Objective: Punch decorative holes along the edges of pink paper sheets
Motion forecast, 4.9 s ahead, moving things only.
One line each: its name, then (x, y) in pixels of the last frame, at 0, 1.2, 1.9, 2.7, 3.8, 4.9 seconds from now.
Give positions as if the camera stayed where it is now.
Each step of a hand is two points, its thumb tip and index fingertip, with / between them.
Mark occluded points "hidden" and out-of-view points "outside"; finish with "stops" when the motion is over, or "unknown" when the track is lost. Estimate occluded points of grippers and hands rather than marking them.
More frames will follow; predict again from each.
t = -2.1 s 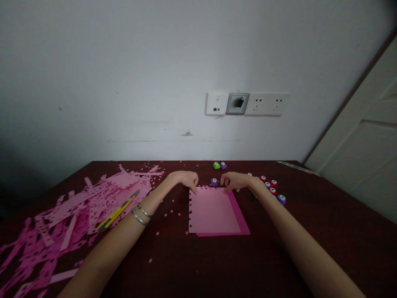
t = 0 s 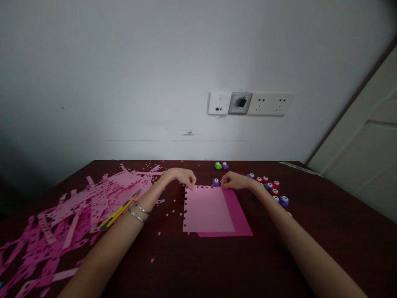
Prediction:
left hand: (193, 191)/(189, 188) (193, 188)/(189, 187) (195, 187)/(188, 186) (194, 185)/(189, 184) (197, 176)/(191, 176) (215, 182)/(212, 181)
right hand: (224, 188)/(223, 191) (223, 184)/(222, 188) (223, 184)/(225, 188) (222, 182)/(224, 187) (221, 177)/(225, 181) (218, 180)/(226, 180)

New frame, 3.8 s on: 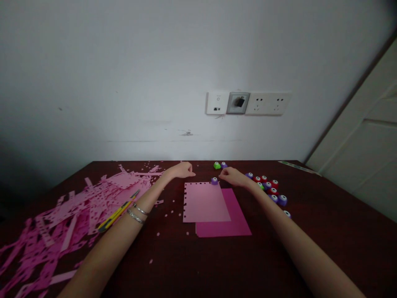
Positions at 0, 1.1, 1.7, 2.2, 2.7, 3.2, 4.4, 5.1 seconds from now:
light pink paper sheet: (205, 202) (205, 202) (205, 202) (206, 205) (206, 203) (207, 204) (210, 210) (210, 210)
purple craft punch: (214, 180) (214, 181) (214, 181) (214, 180) (215, 179) (226, 174) hidden (249, 174)
left hand: (196, 176)/(190, 176) (213, 182)/(210, 181) (212, 183)/(211, 183) (218, 202)/(213, 186) (223, 219)/(217, 193) (226, 220)/(219, 196) (209, 166)/(212, 166) (217, 167)/(213, 168)
right hand: (220, 177)/(223, 181) (216, 180)/(225, 180) (216, 180)/(224, 180) (216, 183)/(211, 175) (217, 184)/(211, 176) (225, 177)/(224, 173) (224, 170)/(224, 170) (222, 170)/(220, 167)

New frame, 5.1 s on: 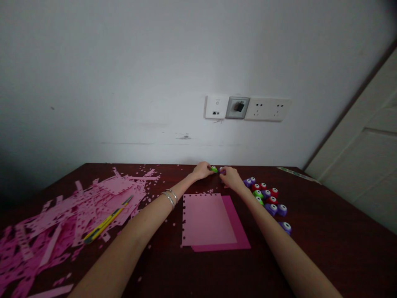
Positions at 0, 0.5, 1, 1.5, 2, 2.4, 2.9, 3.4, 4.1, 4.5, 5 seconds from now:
green craft punch: (214, 170) (210, 174) (210, 172) (213, 182) (214, 187) stops
left hand: (215, 173)/(212, 173) (212, 178)/(208, 180) (211, 176)/(213, 176) (211, 185)/(211, 178) (213, 193)/(211, 191) (205, 195)/(204, 194) (201, 200)/(199, 197) (198, 196)/(201, 196) (195, 195)/(198, 195) stops
right hand: (221, 176)/(218, 172) (217, 177)/(213, 175) (213, 179)/(210, 179) (215, 187)/(213, 183) (217, 192)/(215, 187) (224, 191)/(223, 188) (223, 194)/(222, 195) stops

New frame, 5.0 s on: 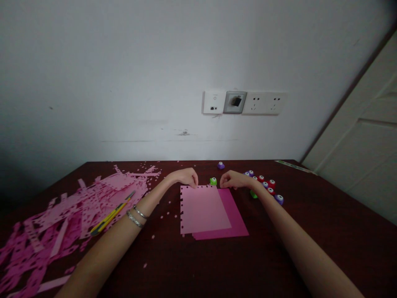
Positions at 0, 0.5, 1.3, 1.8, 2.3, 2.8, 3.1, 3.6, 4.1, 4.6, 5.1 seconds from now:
left hand: (195, 188)/(197, 188) (199, 184)/(197, 177) (233, 224)/(219, 194) (232, 223)/(218, 193) (232, 219)/(219, 192) (214, 174)/(209, 180) (215, 182)/(209, 182) (210, 180)/(210, 184) (209, 181)/(209, 184) (215, 201)/(213, 189) (219, 219)/(213, 195)
right hand: (222, 187)/(221, 189) (223, 185)/(221, 187) (222, 181)/(214, 179) (222, 182)/(214, 180) (222, 182)/(214, 180) (214, 177)/(221, 181) (215, 179)/(220, 181) (215, 180)/(223, 184) (214, 181)/(222, 183) (214, 183)/(211, 175) (217, 183)/(213, 177)

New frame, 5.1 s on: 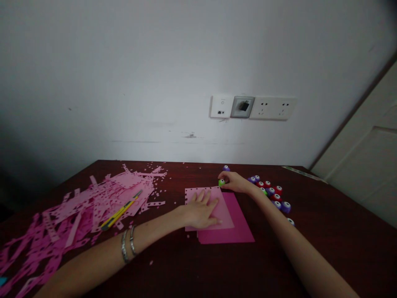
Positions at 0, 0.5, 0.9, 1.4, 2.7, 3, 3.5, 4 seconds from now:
light pink paper sheet: (208, 209) (212, 212) (215, 214) (216, 214) (216, 214) (216, 214) (216, 215) (214, 211)
green craft punch: (221, 183) (236, 180) (240, 181) hidden (242, 179) stops
purple craft punch: (226, 169) (226, 169) (226, 169) (226, 168) (215, 180) (214, 184) stops
left hand: (224, 223)/(218, 198) (229, 228)/(224, 203) (238, 233)/(228, 205) (217, 169)/(218, 168) (215, 185)/(217, 182) (215, 188)/(216, 185) (199, 194)/(200, 186) (195, 190)/(196, 189)
right hand: (223, 186)/(219, 180) (236, 182)/(233, 176) (242, 183)/(238, 176) (227, 173)/(229, 174) (218, 186)/(218, 182) (219, 190)/(217, 186) (225, 184)/(221, 177) (227, 177)/(224, 175)

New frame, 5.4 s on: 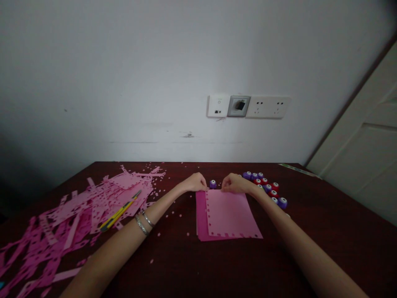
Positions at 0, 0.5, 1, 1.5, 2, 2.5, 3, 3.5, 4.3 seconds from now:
light pink paper sheet: (230, 214) (228, 211) (229, 210) (229, 207) stops
left hand: (208, 190)/(206, 191) (206, 188)/(208, 189) (207, 187)/(208, 189) (206, 185)/(208, 186) (208, 183)/(208, 185) (208, 176)/(205, 180) (214, 182)/(208, 184) (212, 184)/(209, 184) (219, 190)/(214, 186)
right hand: (225, 189)/(223, 192) (227, 188)/(225, 191) (228, 188)/(226, 191) (227, 186)/(225, 189) (226, 185)/(225, 187) (222, 176)/(224, 179) (215, 181)/(222, 185) (215, 182)/(223, 186) (218, 176)/(222, 180)

